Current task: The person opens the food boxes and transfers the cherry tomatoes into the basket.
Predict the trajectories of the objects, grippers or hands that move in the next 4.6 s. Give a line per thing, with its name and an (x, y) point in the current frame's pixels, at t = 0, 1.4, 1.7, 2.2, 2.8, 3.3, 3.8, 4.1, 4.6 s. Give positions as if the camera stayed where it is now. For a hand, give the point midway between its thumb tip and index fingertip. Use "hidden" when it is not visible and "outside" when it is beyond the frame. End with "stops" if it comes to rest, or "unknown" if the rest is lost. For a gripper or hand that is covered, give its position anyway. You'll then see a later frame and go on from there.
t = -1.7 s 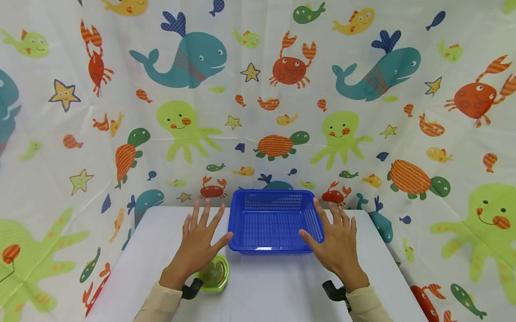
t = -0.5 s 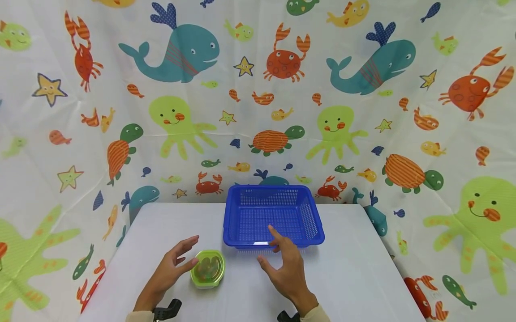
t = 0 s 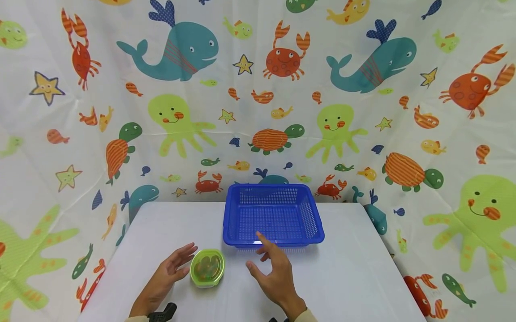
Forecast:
left hand: (186, 254) (187, 264) (188, 265) stops
right hand: (248, 249) (212, 274) (209, 277) (207, 279) stops

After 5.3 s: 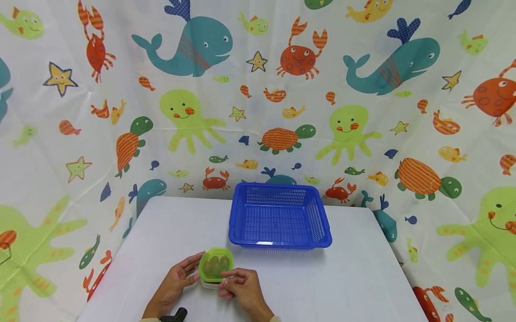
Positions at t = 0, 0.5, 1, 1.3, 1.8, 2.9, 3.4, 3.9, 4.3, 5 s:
green translucent plastic lid: (216, 265) (222, 263) (236, 263) (243, 264) (253, 265) (265, 273) stops
right hand: (216, 281) (222, 280) (236, 281) (243, 282) (254, 283) (263, 289) (268, 291) (273, 292) (266, 283) (236, 270)

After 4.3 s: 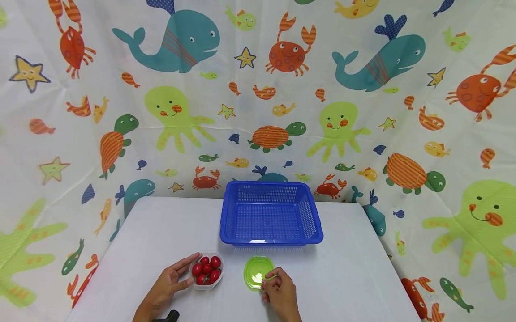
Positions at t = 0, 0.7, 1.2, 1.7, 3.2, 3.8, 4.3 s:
red cherry tomato: (206, 268) (206, 268) (206, 268) (206, 268) (206, 270) (206, 267) (212, 259)
right hand: (258, 281) (228, 270) (204, 267) (197, 271) (201, 272) (200, 269) (207, 257)

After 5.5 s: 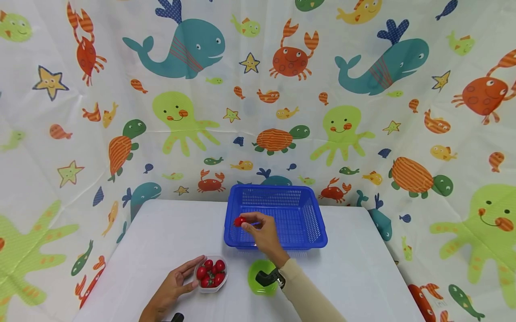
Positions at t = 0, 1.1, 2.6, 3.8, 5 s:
red cherry tomato: (239, 222) (249, 207) (259, 222) hidden (272, 224)
right hand: (236, 220) (247, 207) (255, 223) (235, 211) (202, 263)

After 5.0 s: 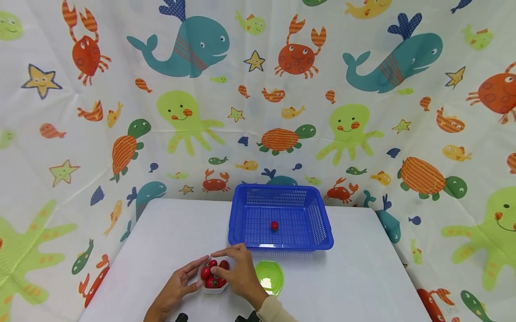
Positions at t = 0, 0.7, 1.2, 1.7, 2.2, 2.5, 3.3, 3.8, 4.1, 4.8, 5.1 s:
red cherry tomato: (210, 283) (210, 283) (210, 283) (210, 282) (213, 280) (214, 276) (224, 248) (239, 228) (245, 221) (253, 213) (256, 212)
right hand: (206, 264) (205, 271) (202, 274) (203, 282) (206, 275) (208, 271) (222, 244) (239, 226) (246, 219) (253, 210) (255, 209)

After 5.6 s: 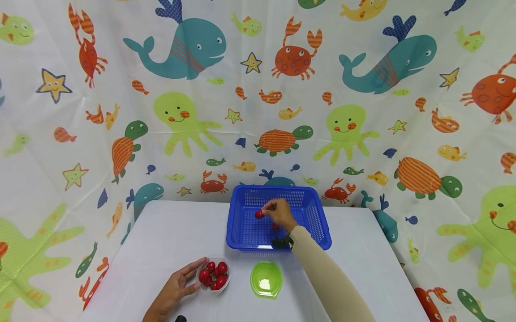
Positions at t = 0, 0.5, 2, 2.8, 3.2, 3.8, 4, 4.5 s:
red cherry tomato: (259, 215) (262, 220) (268, 224) stops
right hand: (258, 212) (260, 218) (249, 204) (227, 236) (220, 250) (212, 261) (211, 263) (208, 267)

